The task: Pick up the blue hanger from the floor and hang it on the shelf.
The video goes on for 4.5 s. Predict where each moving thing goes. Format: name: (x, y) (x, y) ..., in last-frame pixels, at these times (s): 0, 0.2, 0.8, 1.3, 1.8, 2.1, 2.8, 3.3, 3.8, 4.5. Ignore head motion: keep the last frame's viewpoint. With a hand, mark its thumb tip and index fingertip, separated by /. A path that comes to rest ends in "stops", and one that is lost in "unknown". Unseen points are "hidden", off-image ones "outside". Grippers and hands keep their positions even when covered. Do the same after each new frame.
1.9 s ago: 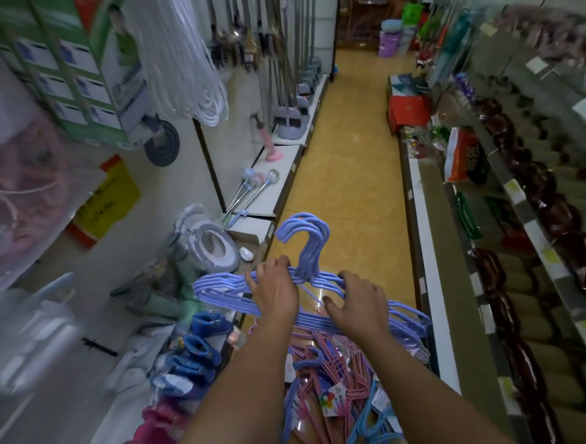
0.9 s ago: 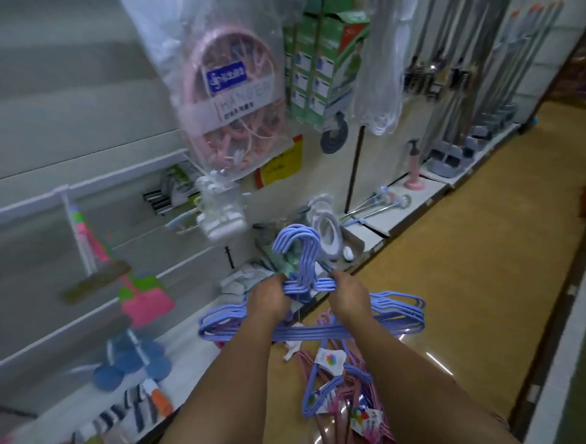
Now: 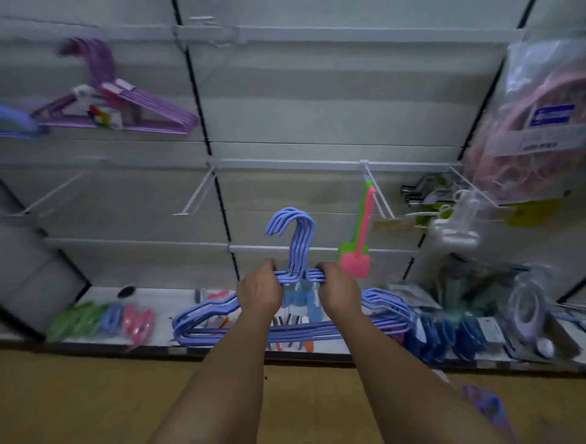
bundle of blue hangers without a label: (298, 307) (264, 297) (233, 201) (232, 160) (253, 141) (250, 126) (230, 124) (238, 134) stops
left hand: (270, 276)/(273, 274) (236, 266)/(239, 265) (203, 175)/(205, 174) (216, 132)/(213, 111) (242, 106)/(239, 95) (237, 92)/(233, 82) (223, 92)/(218, 83) (225, 106)/(221, 99) (224, 108)/(219, 100) (222, 103)/(224, 105)
right hand: (327, 280)/(316, 268) (291, 263)/(284, 256) (261, 173)/(254, 170) (263, 138)/(258, 134) (284, 118)/(281, 115) (282, 102)/(276, 101) (259, 108)/(256, 108) (256, 112)/(256, 109) (254, 115)/(254, 114) (254, 109)/(257, 108)

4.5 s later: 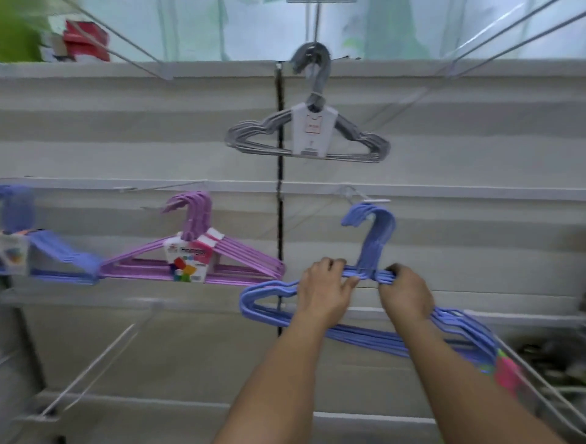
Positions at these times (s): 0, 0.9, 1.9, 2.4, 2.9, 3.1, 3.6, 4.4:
bundle of blue hangers without a label: (364, 307) outside outside outside outside outside outside outside
left hand: (358, 276)/(343, 269) (253, 392)/(229, 342) outside outside outside outside outside outside
right hand: (386, 277)/(384, 273) (325, 378)/(306, 359) outside outside outside outside outside outside

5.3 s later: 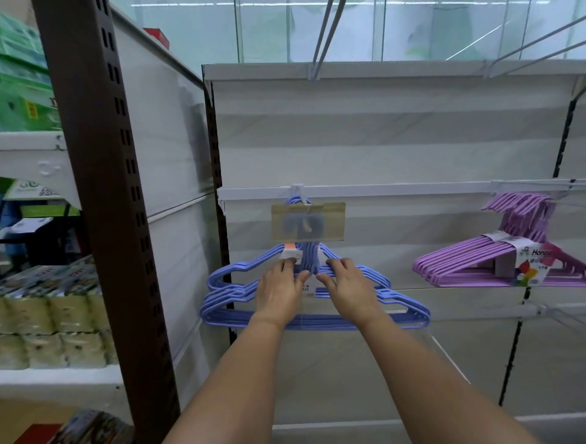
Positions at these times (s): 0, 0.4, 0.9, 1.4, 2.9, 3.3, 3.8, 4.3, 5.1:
bundle of blue hangers without a label: (313, 298) (309, 283) (308, 277) (316, 287) (337, 304) hidden hidden hidden hidden
left hand: (305, 268)/(294, 259) (300, 257)/(288, 248) (297, 255)/(285, 261) (297, 260)/(287, 255) outside outside unknown
right hand: (319, 270)/(329, 260) (313, 258)/(327, 253) (311, 256)/(327, 259) (326, 263)/(337, 251) outside unknown

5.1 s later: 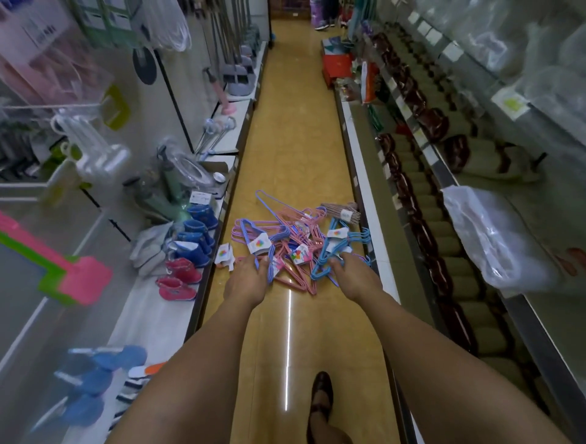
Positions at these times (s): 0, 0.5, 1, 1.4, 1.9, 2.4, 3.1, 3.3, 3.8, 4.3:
bundle of blue hangers with a white and orange label: (260, 245) (260, 245) (260, 245) (260, 245) (260, 245) (261, 247) (260, 242) (263, 233) (260, 197) (248, 170)
left hand: (265, 254)/(253, 254) (262, 204)/(251, 208) (244, 188)/(241, 198) (249, 214)/(248, 222) (258, 242)/(257, 247) (259, 254)/(252, 253) (258, 257)/(256, 258) (261, 240)/(258, 241) (248, 200)/(242, 188) (222, 163)/(223, 161)
right hand: (331, 255)/(338, 256) (312, 200)/(319, 202) (282, 181)/(289, 186) (274, 202)/(280, 205) (272, 235)/(274, 238) (269, 248)/(273, 250) (265, 244)/(274, 243) (269, 232)/(277, 230) (267, 187)/(268, 182) (261, 147)/(258, 150)

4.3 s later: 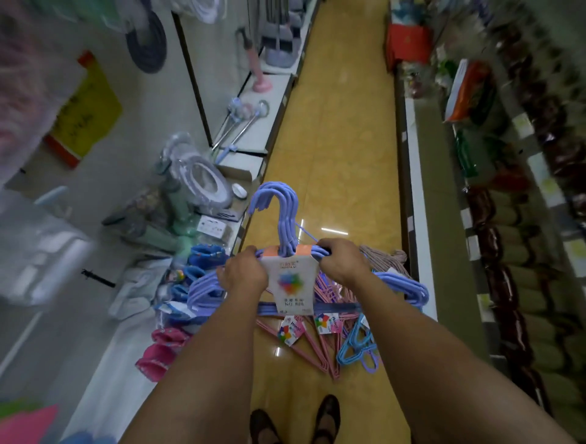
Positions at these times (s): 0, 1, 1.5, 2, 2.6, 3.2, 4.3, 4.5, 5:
bundle of blue hangers with a white and orange label: (292, 282) (208, 442) outside hidden hidden hidden hidden hidden hidden
left hand: (251, 264)/(254, 252) outside unknown
right hand: (324, 259)/(317, 260) (224, 379)/(193, 362) outside unknown

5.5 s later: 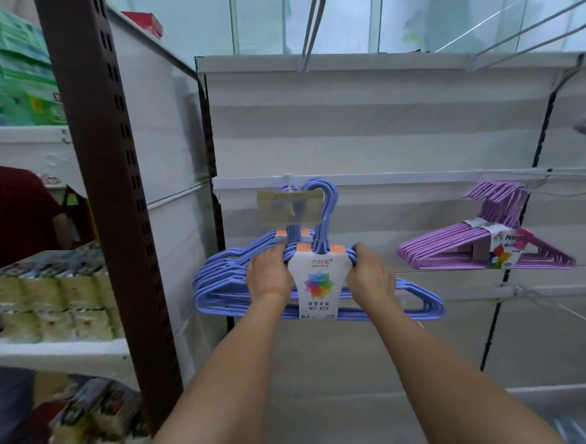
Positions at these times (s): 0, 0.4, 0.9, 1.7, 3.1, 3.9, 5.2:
bundle of blue hangers with a white and orange label: (319, 284) (296, 280) (295, 286) (293, 276) (289, 284) hidden hidden
left hand: (283, 260)/(285, 240) (257, 255)/(261, 233) (264, 269)/(258, 245) (281, 253)/(262, 239) (313, 339)/(303, 324) outside outside
right hand: (359, 263)/(354, 257) (331, 261)/(328, 255) (313, 270)/(320, 248) (309, 250)/(319, 241) (382, 351)/(395, 344) outside unknown

